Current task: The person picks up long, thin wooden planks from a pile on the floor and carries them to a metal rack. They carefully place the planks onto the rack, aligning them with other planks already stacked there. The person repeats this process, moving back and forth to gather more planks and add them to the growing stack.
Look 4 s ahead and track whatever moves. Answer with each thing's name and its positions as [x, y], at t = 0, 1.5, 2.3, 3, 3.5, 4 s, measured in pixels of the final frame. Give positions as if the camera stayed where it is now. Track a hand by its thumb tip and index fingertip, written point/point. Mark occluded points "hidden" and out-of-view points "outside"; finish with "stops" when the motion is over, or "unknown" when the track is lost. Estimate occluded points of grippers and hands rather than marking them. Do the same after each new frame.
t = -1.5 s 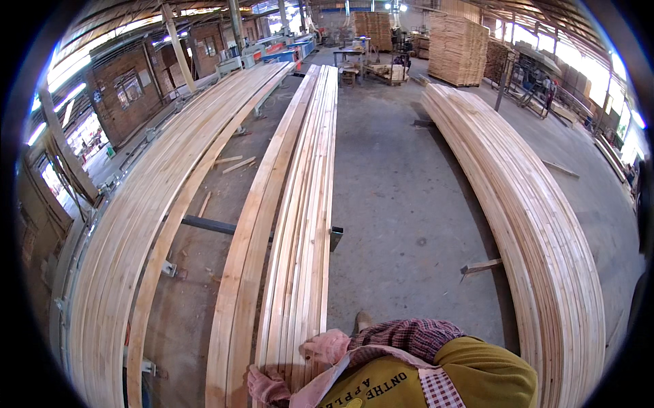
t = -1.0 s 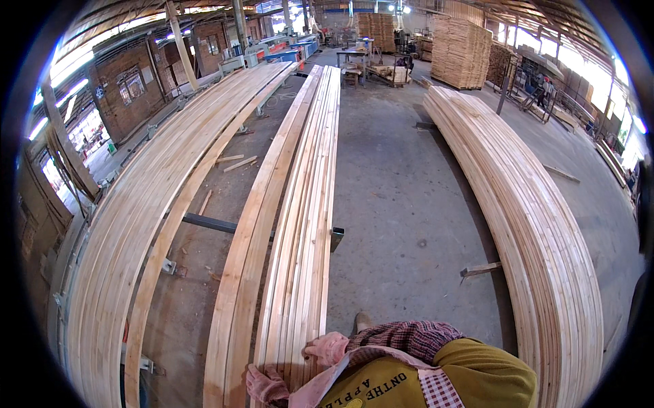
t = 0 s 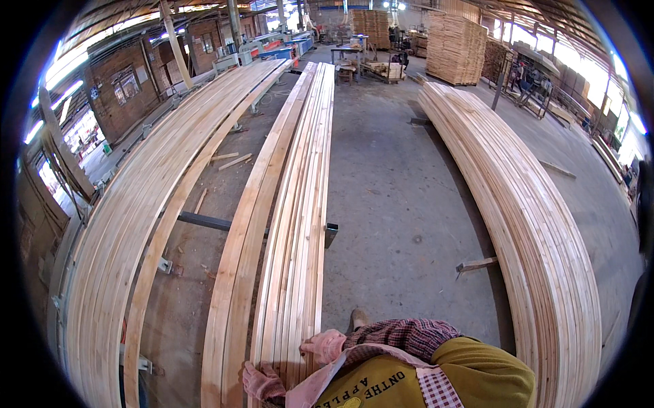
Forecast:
long pale wooden plank: [246, 207] [241, 220] [243, 236] [257, 215] [263, 198] [259, 236]
long pale wooden plank: [264, 207] [264, 207] [261, 235] [266, 215] [269, 199] [266, 239]
left hand: [264, 364]/[245, 364] [218, 366]/[197, 363] [231, 374]/[221, 380] [242, 375]/[232, 376] [237, 385]/[231, 389] [251, 350]/[241, 354]

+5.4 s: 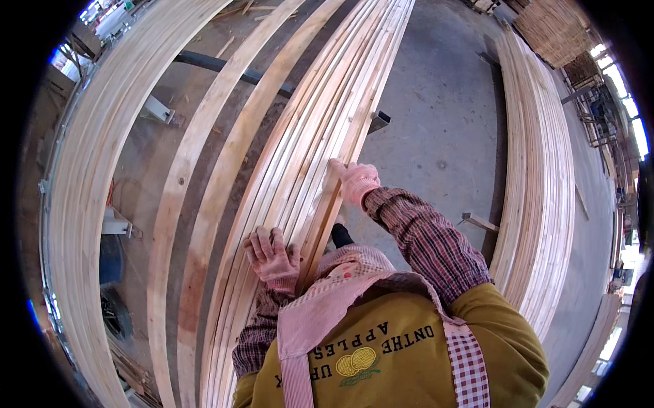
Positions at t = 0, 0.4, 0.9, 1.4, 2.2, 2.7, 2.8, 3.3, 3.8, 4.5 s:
long pale wooden plank: [235, 151] [235, 151] [235, 151] [235, 151] [235, 151] [235, 151] [235, 151] [235, 151] [235, 151] [290, 67]
left hand: [292, 244]/[276, 228] [293, 242]/[276, 229] [294, 243]/[277, 230] [296, 247]/[275, 228] [268, 233]/[243, 211] [260, 220]/[240, 202] [261, 220]/[241, 204] [261, 221]/[242, 205] [258, 217]/[239, 200] [219, 233]/[200, 237]
right hand: [344, 189]/[340, 164] [342, 179]/[330, 155] [337, 179]/[324, 151] [328, 172]/[314, 149] [313, 172]/[314, 160] [320, 172]/[316, 149] [320, 171]/[317, 150] [323, 171]/[319, 146] [322, 174]/[315, 146] [317, 177]/[313, 158]

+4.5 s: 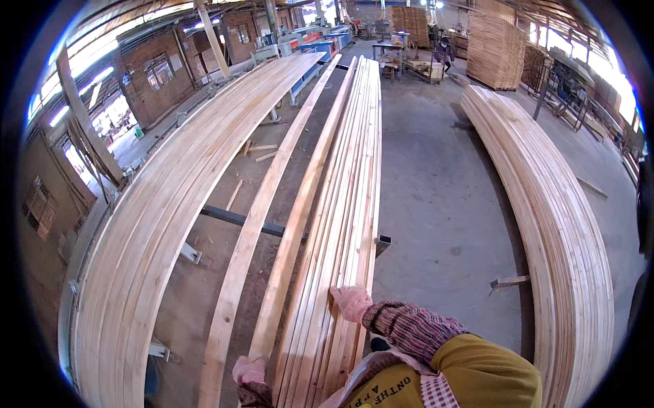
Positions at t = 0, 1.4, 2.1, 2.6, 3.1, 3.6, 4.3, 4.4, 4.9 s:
long pale wooden plank: [297, 219] [310, 214] [298, 224] [304, 219] [300, 214] hidden hidden hidden hidden
long pale wooden plank: [256, 214] [278, 205] [264, 218] [264, 218] [287, 212] [300, 210] [303, 201] [302, 204] [312, 210]
left hand: [266, 360]/[249, 364] [237, 345]/[228, 350] [262, 356]/[254, 361] [275, 327]/[271, 333] [247, 361]/[240, 358] [253, 366]/[247, 368] [264, 328]/[257, 331] [265, 329]/[257, 332] [262, 355]/[249, 353]
right hand: [343, 303]/[335, 289] [355, 322]/[350, 303] [357, 323]/[350, 302] [358, 322]/[351, 302] [356, 322]/[350, 305] stops

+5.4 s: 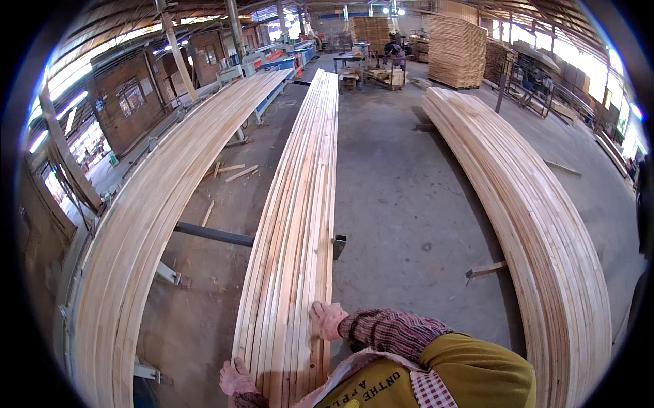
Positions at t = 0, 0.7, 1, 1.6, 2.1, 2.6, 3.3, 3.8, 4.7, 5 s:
right hand: [319, 331]/[315, 311] [319, 336]/[314, 312] [320, 335]/[315, 312] [321, 336]/[314, 311] [317, 338]/[315, 311] [322, 333]/[316, 312] [392, 227]/[397, 218] [373, 356]/[376, 351] [376, 338]/[375, 327] [398, 134]/[401, 127]

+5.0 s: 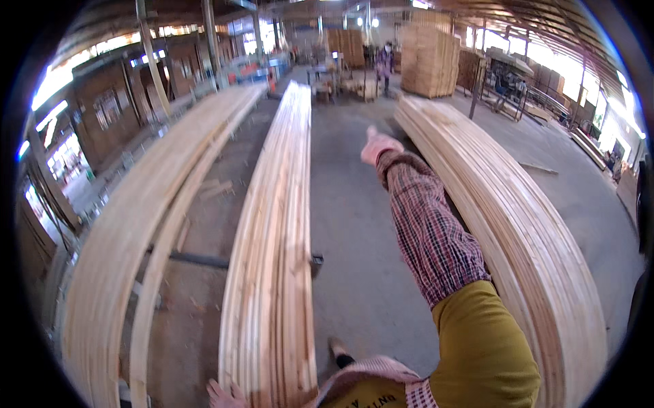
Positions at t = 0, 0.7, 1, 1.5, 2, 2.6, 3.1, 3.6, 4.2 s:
right hand: [373, 150]/[376, 142] [318, 381]/[296, 367] [322, 387]/[306, 367] [324, 392]/[311, 366] [325, 388]/[311, 366] [315, 133]/[324, 123] [301, 368]/[291, 354] [311, 378]/[298, 359] [306, 378]/[296, 359]

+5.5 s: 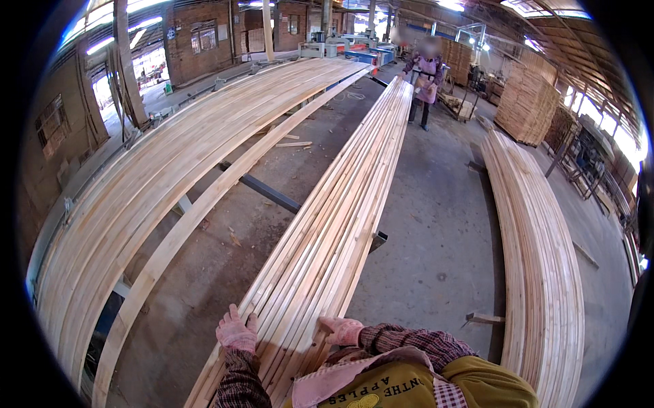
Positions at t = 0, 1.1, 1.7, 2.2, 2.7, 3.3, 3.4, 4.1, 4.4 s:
long pale wooden plank: [302, 209] [302, 209] [302, 209] [302, 209] [294, 208] [309, 195] [298, 203] stops
left hand: [253, 317]/[230, 306] [252, 317]/[229, 306] [252, 315]/[229, 306] [231, 319]/[213, 307] [239, 307]/[226, 307] [249, 302]/[233, 301] [245, 303]/[229, 302] stops
right hand: [328, 340]/[322, 317] [327, 341]/[322, 317] [455, 166]/[464, 157] [323, 325]/[324, 306] [321, 326]/[322, 308] [332, 290]/[334, 273] [318, 311]/[319, 291] [313, 313]/[311, 296] [316, 311]/[316, 293]

